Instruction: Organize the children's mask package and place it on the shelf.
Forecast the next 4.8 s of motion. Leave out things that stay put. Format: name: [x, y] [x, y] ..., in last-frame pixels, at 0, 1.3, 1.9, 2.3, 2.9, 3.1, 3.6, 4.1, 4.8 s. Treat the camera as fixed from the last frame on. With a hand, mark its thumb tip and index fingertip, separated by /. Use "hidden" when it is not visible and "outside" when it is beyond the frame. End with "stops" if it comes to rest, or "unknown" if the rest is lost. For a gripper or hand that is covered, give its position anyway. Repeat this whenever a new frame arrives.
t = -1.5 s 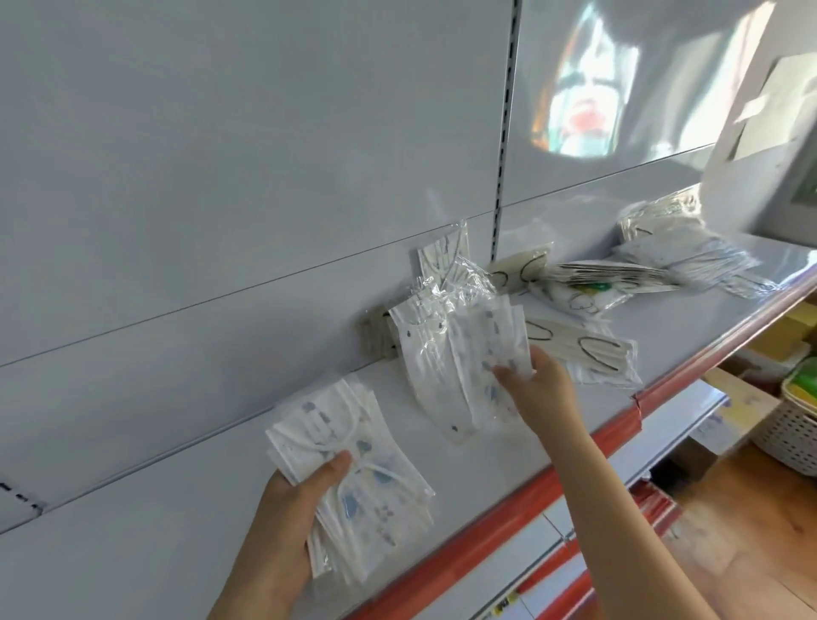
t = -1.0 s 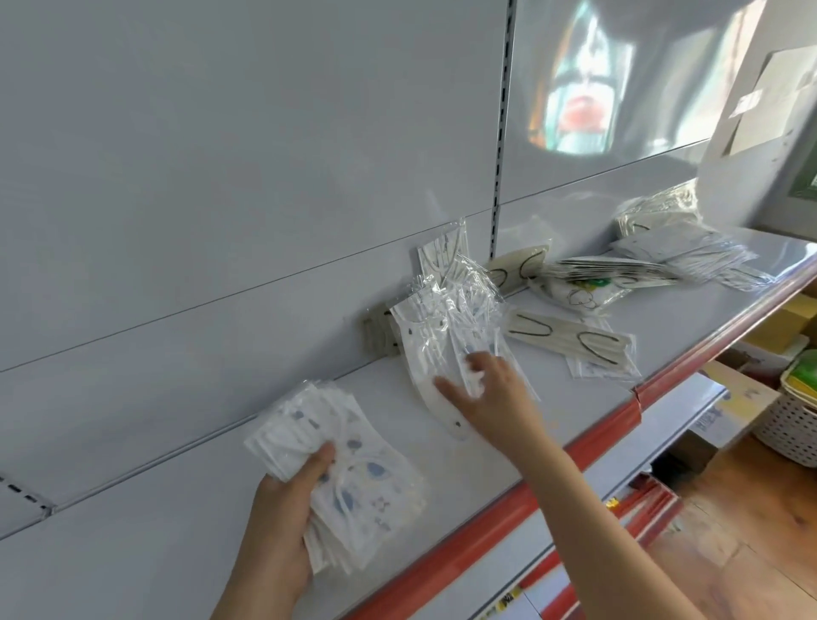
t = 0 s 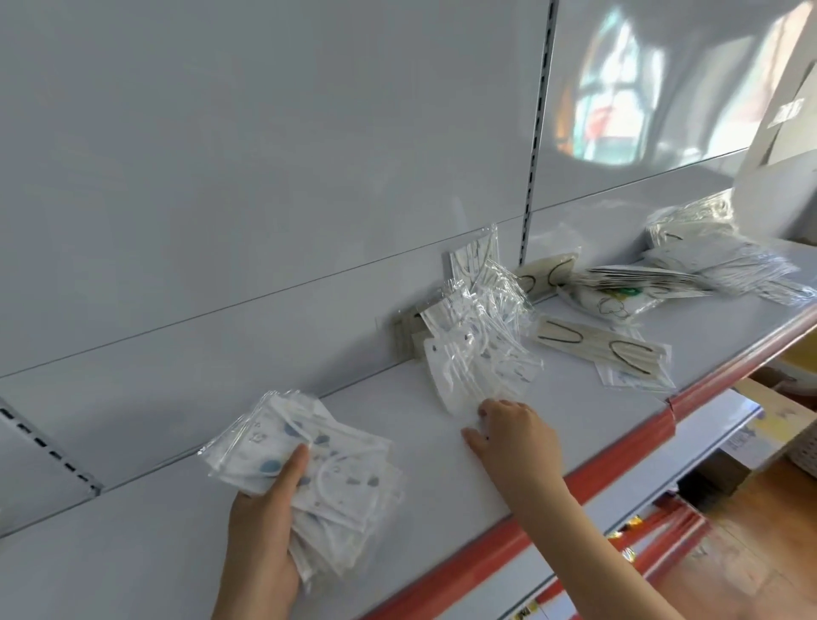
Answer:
stack of patterned children's mask packs: [313, 479] [353, 439] [398, 423] [395, 432] [375, 447] [369, 443] [371, 436] [375, 443] [347, 416]
small bunch of patterned children's mask packs: [488, 281] [488, 281] [488, 281] [488, 281] [486, 296] [513, 322] [388, 505] [424, 499] [409, 344]
left hand: [314, 448]/[307, 442] [363, 423]/[348, 400] [402, 444]/[380, 405] [407, 440]/[386, 415] [396, 451]/[365, 428] [391, 439]/[361, 411] [360, 417]/[386, 401] [353, 438]/[383, 411] [340, 416]/[342, 406]
right hand: [469, 422]/[484, 418] [388, 486]/[371, 414] [419, 440]/[428, 366] [464, 333]/[460, 333] [465, 300]/[499, 278] [521, 285]/[517, 290] [402, 443]/[413, 450] [425, 452]/[422, 446] [506, 357]/[507, 330]

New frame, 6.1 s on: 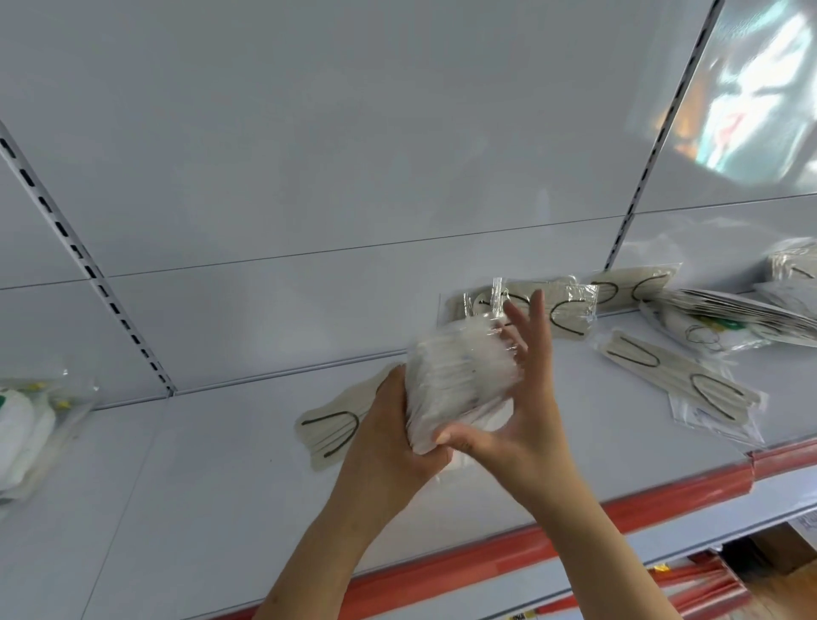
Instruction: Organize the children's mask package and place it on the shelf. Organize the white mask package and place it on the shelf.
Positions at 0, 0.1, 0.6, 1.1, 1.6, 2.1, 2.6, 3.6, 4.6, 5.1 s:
stack of patterned children's mask packs: [460, 381] [462, 379] [467, 447] [465, 457] [384, 416] outside outside outside hidden hidden
stack of white mask packs with black loops: [338, 422] [338, 422] [338, 422] [338, 422] [338, 422] [338, 422] [338, 422] [338, 422] [338, 422] [350, 410]
left hand: [459, 436]/[431, 373] [461, 445]/[442, 375] [447, 468]/[444, 387] [455, 498]/[404, 378] [325, 469]/[306, 401] outside outside outside outside [378, 429]/[351, 389]
right hand: [428, 428]/[520, 299] [412, 419]/[488, 298] [510, 389]/[507, 397] [509, 391]/[507, 380] [389, 427]/[392, 404] outside outside outside outside [518, 340]/[535, 327]

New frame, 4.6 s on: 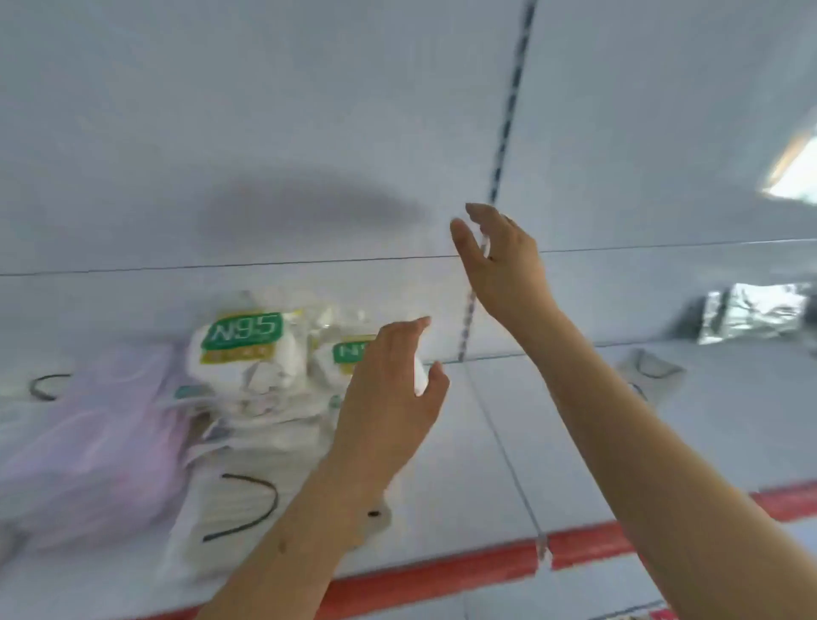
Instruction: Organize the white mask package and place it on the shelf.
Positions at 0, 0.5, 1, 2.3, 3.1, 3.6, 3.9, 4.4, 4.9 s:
stack of white mask packs with black loops: [648, 377] [663, 378] [669, 394] [782, 372] [766, 379] [798, 387] [813, 385] outside outside
bunch of white mask packs with black loops: [756, 312] [756, 312] [752, 323] outside outside outside outside hidden hidden
left hand: [435, 363]/[428, 319] [684, 396]/[637, 365] [693, 397]/[658, 366] [772, 323]/[744, 357] [733, 313]/[739, 330] [788, 354]/[773, 352] [790, 324]/[740, 313] outside outside
right hand: [456, 223]/[466, 210] [791, 333]/[798, 325] [763, 324]/[775, 313] [816, 374]/[800, 369] outside outside/[805, 376] outside/[812, 368] outside outside

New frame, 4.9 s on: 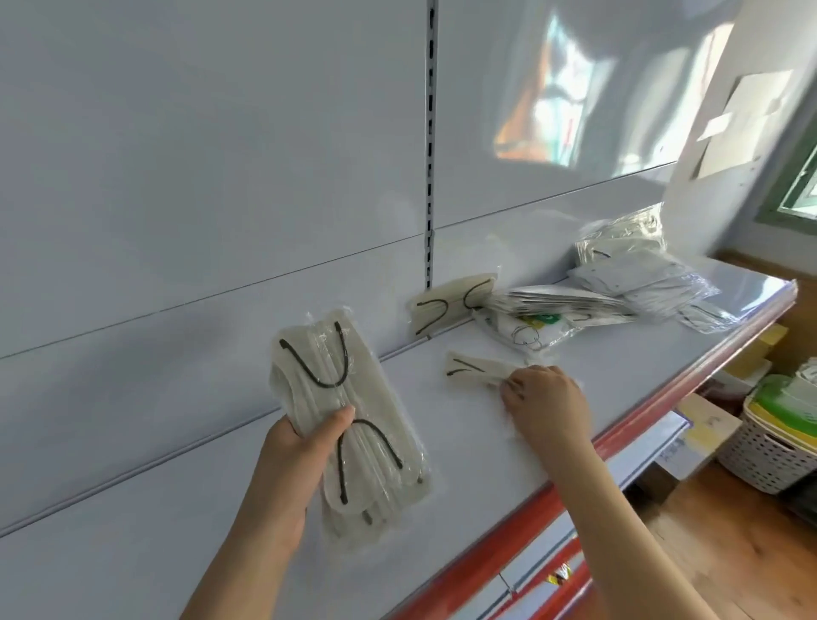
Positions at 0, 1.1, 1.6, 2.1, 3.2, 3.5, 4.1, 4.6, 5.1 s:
stack of white mask packs with black loops: [351, 422] [368, 421] [385, 358] [416, 393] [472, 355] [464, 358] [451, 359] [498, 347] [453, 359]
white mask pack with black loops: [453, 303] [435, 283] hidden hidden hidden hidden hidden hidden hidden
flat bundle of white mask packs: [559, 304] [559, 304] [559, 304] [559, 304] [516, 337] hidden hidden hidden hidden
small bundle of white mask packs: hidden hidden hidden hidden [610, 268] [610, 268] [607, 240] [546, 296] [606, 245]
left hand: [354, 404]/[355, 402] [371, 398]/[368, 392] [422, 360]/[399, 345] [427, 371]/[416, 364] [466, 312]/[472, 320] [465, 330]/[454, 329] [456, 331]/[445, 329] [501, 305]/[486, 309] [451, 331]/[440, 328]
right hand: [504, 384]/[511, 392] [453, 285]/[464, 281] [412, 321]/[429, 280] [527, 310]/[530, 285] [539, 293]/[520, 289] [506, 283]/[495, 267] [579, 230]/[600, 250] [513, 271]/[516, 281] [590, 238]/[577, 237]

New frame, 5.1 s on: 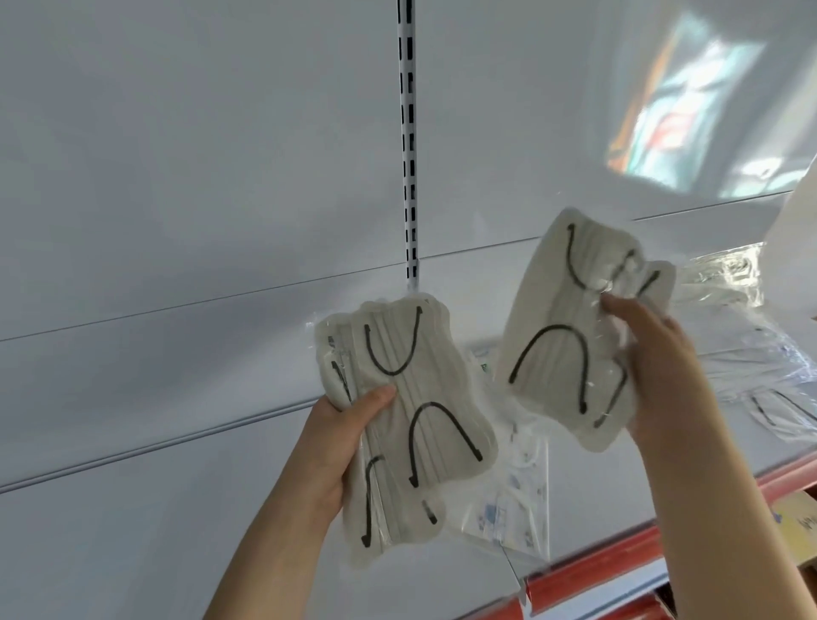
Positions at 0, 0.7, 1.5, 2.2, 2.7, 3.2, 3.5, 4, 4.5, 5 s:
stack of white mask packs with black loops: [398, 422] [396, 429] [360, 428] [453, 423] [502, 405] [588, 379] [576, 369] [565, 384] [581, 381] [570, 378]
small bundle of white mask packs: [581, 330] [438, 396] hidden hidden hidden hidden hidden hidden hidden hidden
bright white mask pack with black loops: [615, 385] [615, 385] [615, 385] [621, 370] [579, 380] [549, 387] stops
loose pile of white mask packs: [734, 348] [734, 348] [734, 348] [734, 348] [734, 348] [715, 338] [750, 283] [671, 390] [703, 385] [718, 366]
left hand: [398, 389]/[395, 379] [368, 377]/[390, 382] [386, 431]/[375, 397] [474, 401]/[453, 373] [522, 368]/[501, 360] [613, 347]/[578, 342] [587, 338]/[563, 332] [578, 352]/[553, 347] [594, 350]/[569, 342] [586, 348]/[560, 338]
right hand: [597, 300]/[582, 295] [461, 369]/[464, 355] [365, 424]/[382, 351] [656, 384]/[648, 375] [565, 394]/[554, 384] [684, 373]/[691, 327] [742, 281]/[760, 285] [701, 351]/[732, 331] [799, 319]/[780, 336] [805, 303]/[816, 282]

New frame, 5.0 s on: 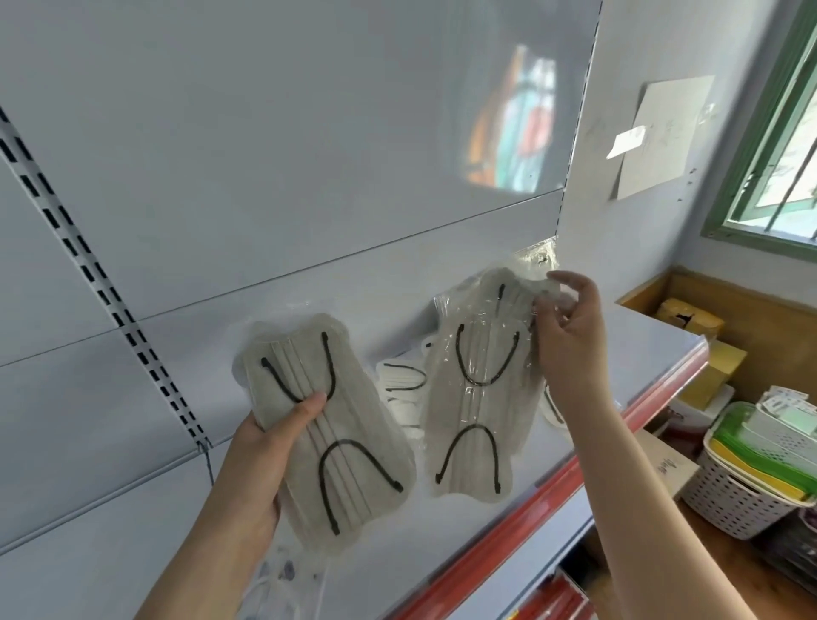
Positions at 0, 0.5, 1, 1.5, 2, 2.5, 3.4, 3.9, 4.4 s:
stack of white mask packs with black loops: [325, 432] [318, 423] [330, 424] [221, 474] [130, 534] outside outside [249, 427] [336, 404]
loose pile of white mask packs: [488, 377] [560, 245] [373, 408] hidden hidden hidden hidden hidden hidden
left hand: [329, 396]/[323, 383] [324, 396]/[312, 380] [280, 359]/[314, 369] [212, 444]/[209, 431] [131, 513]/[137, 486] outside outside [269, 453]/[278, 416] [350, 399]/[347, 392]
right hand: [548, 300]/[552, 278] [634, 244]/[658, 207] [378, 314]/[359, 272] [397, 436]/[441, 418] [378, 340]/[399, 324] outside outside [412, 456]/[450, 361] [489, 393]/[484, 401]

